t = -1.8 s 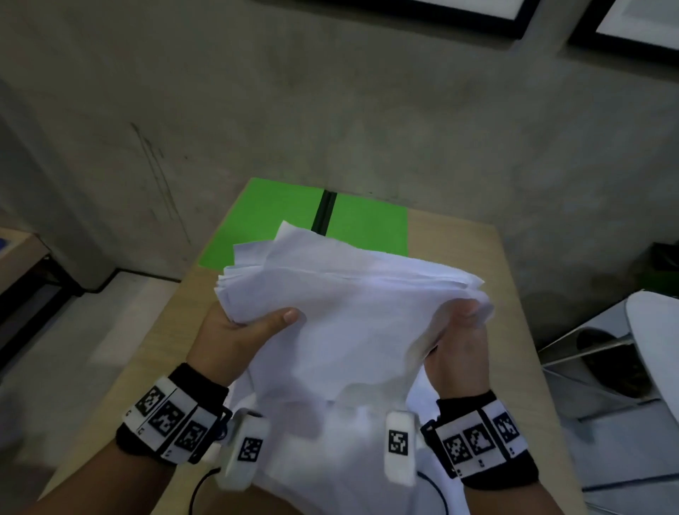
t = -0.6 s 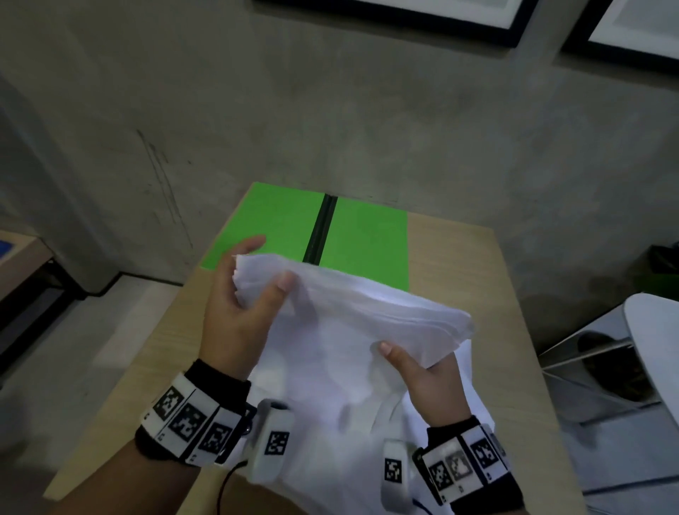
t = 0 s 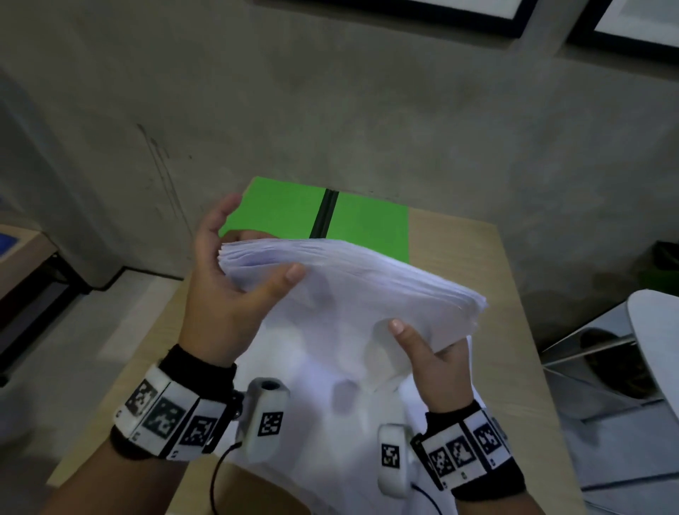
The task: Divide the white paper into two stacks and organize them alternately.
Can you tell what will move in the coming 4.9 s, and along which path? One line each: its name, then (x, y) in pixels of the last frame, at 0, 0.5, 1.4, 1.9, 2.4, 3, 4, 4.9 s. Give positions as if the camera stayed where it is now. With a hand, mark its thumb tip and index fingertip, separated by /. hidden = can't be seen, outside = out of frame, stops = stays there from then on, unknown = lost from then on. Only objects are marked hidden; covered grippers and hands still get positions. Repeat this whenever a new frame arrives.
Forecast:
thick stack of white paper: (345, 324) (335, 324) (214, 298) (187, 309) (182, 316) (167, 329) (311, 350) (290, 356)
loose white paper sheets: hidden hidden (333, 391) (332, 377) (338, 372) (377, 340) (367, 308) (500, 216)
left hand: (298, 270)/(242, 200) (268, 240)/(263, 234) (180, 317)/(181, 326) (110, 345)/(101, 353) (132, 346)/(126, 374) (100, 370)/(105, 379) (263, 341)/(267, 346) (256, 355)/(258, 350)
right hand: (392, 326)/(395, 320) (375, 334)/(382, 325) (355, 358)/(371, 340) (355, 380)/(360, 364) (380, 355)/(377, 334) (433, 322)/(433, 323) (386, 339)/(386, 355) (542, 270)/(534, 279)

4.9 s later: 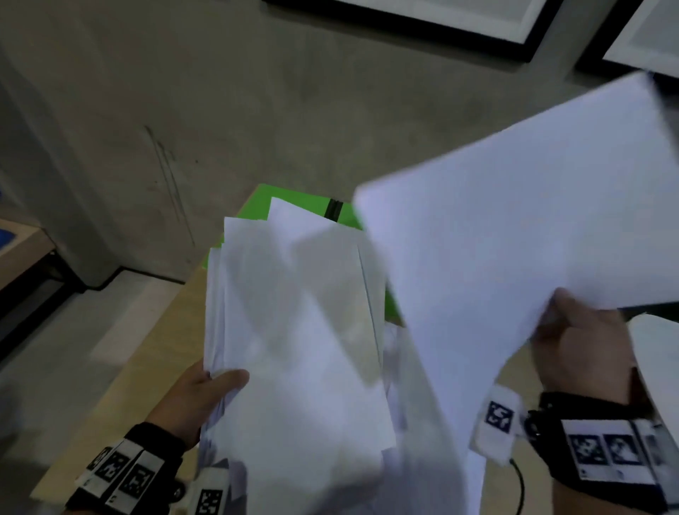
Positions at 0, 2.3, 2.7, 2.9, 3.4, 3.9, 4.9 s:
thick stack of white paper: (292, 372) (471, 357) (522, 395) (550, 416) (495, 419) (465, 405) (349, 344)
loose white paper sheets: hidden (310, 404) (315, 379) (317, 414) (298, 425) (304, 345) hidden
left hand: (257, 370)/(259, 363) (312, 372)/(284, 352) (285, 352)/(279, 343) (297, 356)/(303, 346) (313, 384)/(325, 364) (261, 317)/(261, 324) (297, 365)/(291, 346)
right hand: (551, 295)/(543, 304) (490, 380)/(495, 375) unknown

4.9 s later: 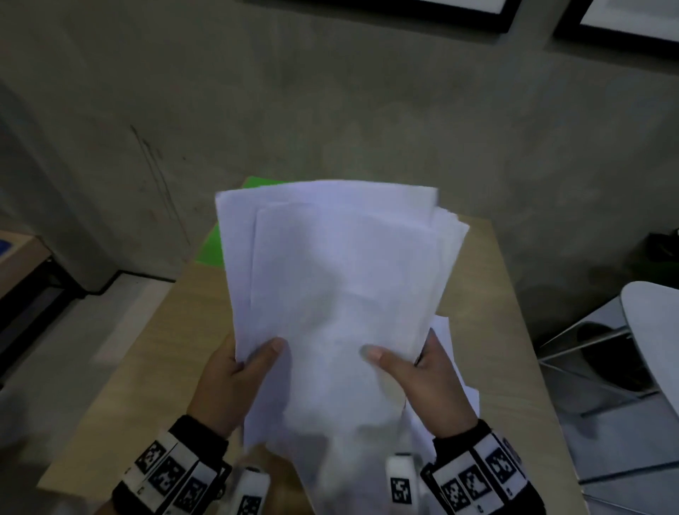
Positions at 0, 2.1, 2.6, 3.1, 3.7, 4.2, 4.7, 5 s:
thick stack of white paper: (334, 319) (180, 317) (191, 322) (188, 329) (185, 321) (195, 328) (206, 330) (233, 335)
loose white paper sheets: (446, 372) (370, 391) (353, 402) (372, 400) (363, 388) (360, 389) (408, 331) (372, 308)
left hand: (284, 341)/(278, 325) (168, 353)/(150, 344) (172, 362)/(163, 358) (184, 358)/(161, 356) (167, 347)/(158, 340) (181, 347)/(168, 354) (177, 350)/(172, 362) (233, 338)/(218, 360)
right hand: (371, 348)/(380, 318) (404, 373)/(406, 370) (368, 394)/(374, 374) (391, 390)/(401, 343) (391, 356)/(388, 330) (377, 370)/(377, 323) (443, 337)/(445, 325) (419, 323)/(409, 304)

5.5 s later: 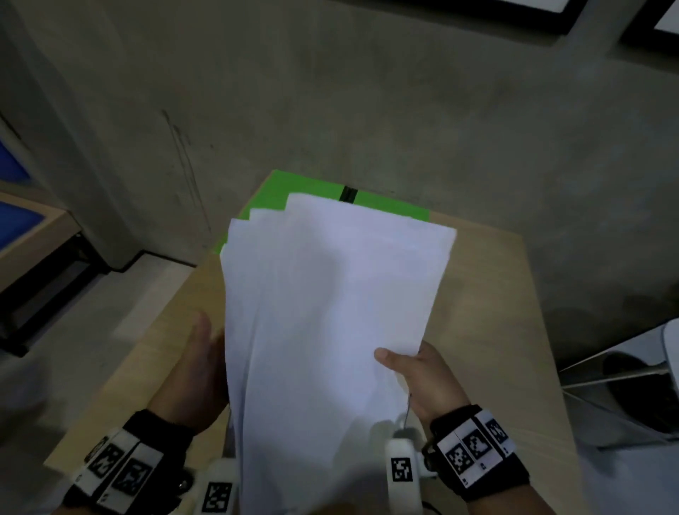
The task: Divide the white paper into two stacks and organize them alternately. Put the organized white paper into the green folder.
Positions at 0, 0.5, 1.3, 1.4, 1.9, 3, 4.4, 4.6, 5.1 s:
thick stack of white paper: (329, 356) (347, 326) (344, 323) (344, 328) (333, 335) (353, 345) (322, 360) (327, 332) (337, 324)
left hand: (232, 311)/(271, 317) (292, 360)/(297, 322) (289, 285)/(288, 281) (297, 289)/(288, 269) (313, 323)/(314, 314) (284, 338)/(263, 311) (301, 292)/(311, 274) (291, 252)/(210, 184) (295, 299)/(274, 254)
right hand: (371, 348)/(372, 337) (391, 343)/(391, 326) (397, 327)/(399, 323) (395, 325)/(407, 296) (340, 306)/(335, 292) (419, 375)/(442, 348) (367, 324)/(356, 312) (380, 318)/(387, 342) (390, 336)/(392, 329)

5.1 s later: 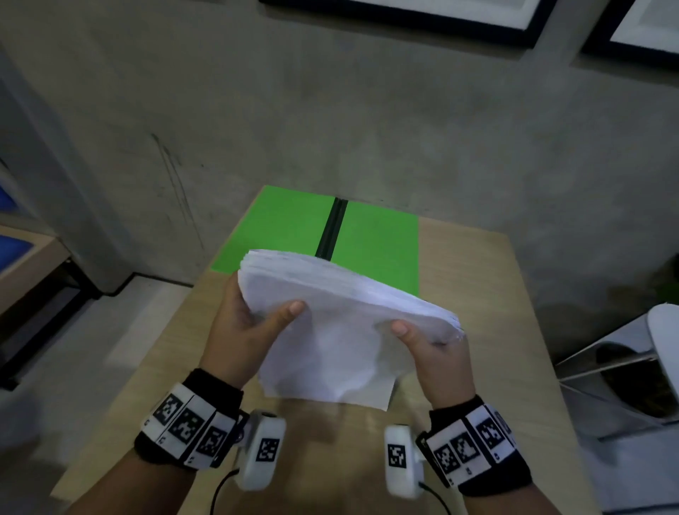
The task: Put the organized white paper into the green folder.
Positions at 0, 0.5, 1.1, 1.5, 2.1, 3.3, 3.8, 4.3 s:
thick stack of white paper: (342, 329) (340, 330) (342, 335) (343, 333) (359, 339) (369, 384) (427, 372) (463, 401)
green folder with black spine: (329, 236) (329, 236) (329, 236) (329, 236) (329, 236) (329, 236) (331, 236) (330, 259)
left hand: (300, 308)/(276, 266) (292, 290)/(260, 249) (260, 247)/(273, 250) (281, 253)/(272, 247) (310, 342)/(290, 304) (323, 369)/(325, 340) (309, 286)/(310, 282) (318, 337)/(317, 321)
right hand: (393, 336)/(394, 330) (384, 326)/(402, 293) (386, 331)/(393, 317) (384, 339)/(392, 327) (387, 349)/(403, 331) (401, 397)/(396, 375) (450, 407)/(453, 384) (495, 441)/(495, 421)

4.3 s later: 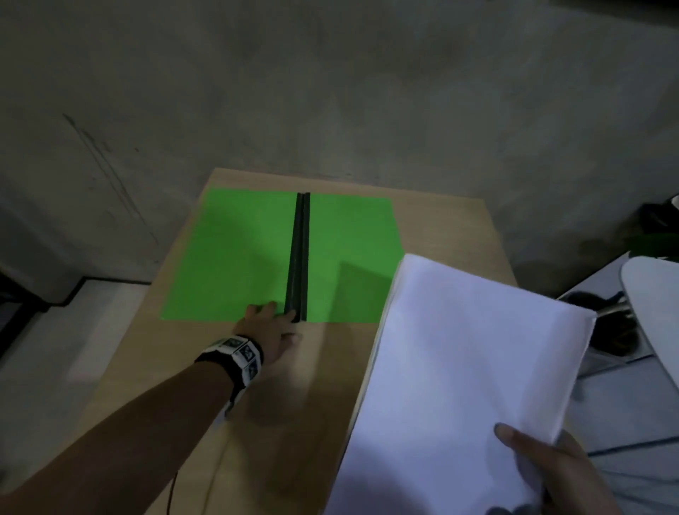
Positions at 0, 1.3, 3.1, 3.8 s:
thick stack of white paper: (458, 398) (399, 400) hidden hidden
green folder with black spine: (298, 256) (331, 403) (370, 357) (353, 245)
left hand: (295, 340)/(293, 320) (194, 475)/(160, 432) (289, 411)/(296, 401) (292, 295)/(292, 268)
right hand: (496, 441)/(493, 415) (437, 384)/(439, 371) (427, 388)/(426, 391) (408, 276)/(401, 269)

